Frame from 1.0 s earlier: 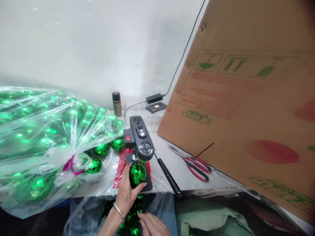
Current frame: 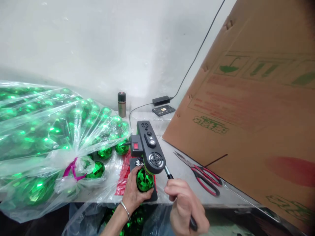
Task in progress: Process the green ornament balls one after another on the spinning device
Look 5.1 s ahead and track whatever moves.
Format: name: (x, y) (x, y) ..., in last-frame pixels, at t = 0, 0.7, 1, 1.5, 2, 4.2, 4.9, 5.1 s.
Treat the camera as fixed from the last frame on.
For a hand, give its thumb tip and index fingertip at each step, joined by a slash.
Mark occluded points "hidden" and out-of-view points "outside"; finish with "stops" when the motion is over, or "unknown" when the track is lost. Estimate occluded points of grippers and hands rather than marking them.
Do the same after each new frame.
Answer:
green faceted ornament ball: (122, 147) (122, 147) (122, 147) (122, 147) (122, 147) (130, 173) (144, 178) (143, 179)
black lever handle of the spinning device: (178, 193) (177, 195) (177, 195) (176, 195) (173, 195) (185, 193) stops
left hand: (149, 187)/(141, 167) (149, 187)/(141, 168) (149, 187)/(141, 168) (149, 187)/(141, 168) (149, 186)/(141, 167) (131, 172)/(125, 164) (146, 184)/(135, 169) (146, 185)/(136, 168)
right hand: (178, 193)/(163, 195) (182, 195)/(168, 209) (183, 195)/(168, 210) (183, 194)/(167, 210) (180, 196)/(165, 210) (185, 179)/(174, 206) (184, 179)/(174, 203) (183, 180)/(173, 202)

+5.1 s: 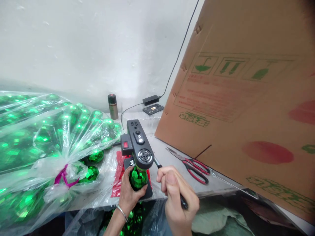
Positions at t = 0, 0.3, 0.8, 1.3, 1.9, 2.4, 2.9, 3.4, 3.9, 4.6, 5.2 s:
green faceted ornament ball: (138, 178) (138, 178) (139, 178) (138, 178) (138, 179) (138, 179) (134, 194) hidden hidden hidden hidden
green faceted ornament ball: (95, 156) (95, 156) (95, 156) (95, 156) (95, 156) (95, 156) (95, 156) (105, 161) (114, 166) (134, 176) (128, 171)
black lever handle of the spinning device: (171, 185) (168, 189) (168, 190) (166, 190) (166, 189) (161, 192) (170, 184) (167, 188) (170, 183) stops
left hand: (142, 183)/(131, 168) (142, 185)/(131, 170) (142, 185)/(131, 170) (143, 185)/(132, 170) (142, 184)/(131, 169) (142, 183)/(131, 169) (139, 198)/(129, 185) (97, 157)/(101, 148) (115, 165)/(110, 156) (137, 182)/(127, 166) (131, 174)/(124, 162)
right hand: (168, 172)/(161, 194) (168, 182)/(160, 201) (167, 187)/(157, 203) (171, 186)/(158, 203) (170, 185)/(157, 202) (165, 192)/(153, 204) (170, 172)/(163, 198) (166, 181)/(159, 202) (170, 169)/(162, 196) (169, 171)/(160, 193) (171, 171)/(159, 192)

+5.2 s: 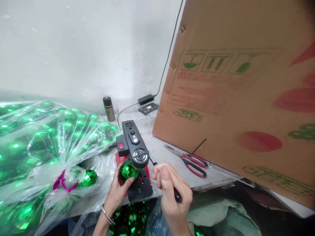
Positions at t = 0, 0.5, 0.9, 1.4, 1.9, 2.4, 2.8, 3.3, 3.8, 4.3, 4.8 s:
green faceted ornament ball: (128, 172) (133, 175) (135, 177) (139, 178) stops
black lever handle of the spinning device: (166, 180) (167, 181) (166, 181) (167, 181) (166, 184) (165, 186) (165, 188) stops
left hand: (131, 175)/(123, 163) (136, 180)/(126, 165) (140, 183)/(129, 169) (142, 184)/(133, 169) (144, 183)/(134, 169) (144, 183)/(133, 170) (144, 184)/(134, 171) (145, 183)/(135, 170) (145, 183)/(135, 169) (145, 182)/(135, 168) (143, 181)/(134, 168)
right hand: (164, 168)/(155, 189) (163, 169)/(154, 188) (164, 169)/(154, 190) (165, 168)/(155, 188) (166, 174)/(160, 199) (166, 181)/(156, 201) (168, 182)/(157, 201) (168, 183)/(157, 201) (167, 183)/(158, 202) (167, 185)/(156, 202) (165, 182)/(155, 198)

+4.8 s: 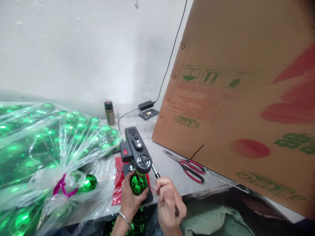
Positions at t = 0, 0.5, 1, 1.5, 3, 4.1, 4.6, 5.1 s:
green faceted ornament ball: (139, 183) (139, 214) hidden hidden hidden hidden hidden hidden
green faceted ornament ball: hidden hidden hidden (115, 180) (137, 183) (139, 185) stops
black lever handle of the spinning device: (165, 192) (168, 189) (166, 189) (170, 183) (170, 184) (168, 192) stops
left hand: (143, 186)/(133, 173) (130, 204)/(124, 191) (114, 147)/(107, 144) (108, 175)/(113, 171) (142, 187)/(130, 173) (144, 189)/(133, 174) stops
right hand: (167, 186)/(158, 203) (167, 180)/(161, 202) (166, 181)/(161, 204) (168, 168)/(163, 194) (168, 172)/(160, 194) (168, 185)/(159, 206) stops

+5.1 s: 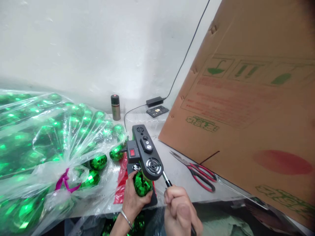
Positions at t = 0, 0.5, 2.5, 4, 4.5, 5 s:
green faceted ornament ball: (116, 153) (116, 153) hidden (141, 184) (143, 184) (143, 184)
black lever handle of the spinning device: (179, 205) (178, 203) (181, 203) (186, 201) (183, 202) (180, 204)
right hand: (184, 199)/(169, 218) (183, 198)/(168, 215) (181, 192)/(170, 215) (185, 187)/(172, 210) (182, 192)/(171, 215) (182, 198)/(170, 217)

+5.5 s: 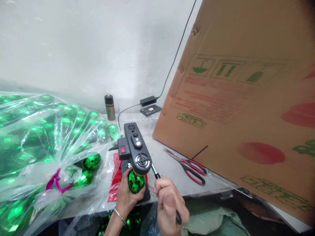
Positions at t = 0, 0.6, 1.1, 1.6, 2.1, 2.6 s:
right hand: (169, 191)/(157, 209) (168, 193)/(157, 207) (169, 193)/(157, 208) (167, 195)/(154, 211) (170, 184)/(160, 206) (164, 185)/(158, 207)

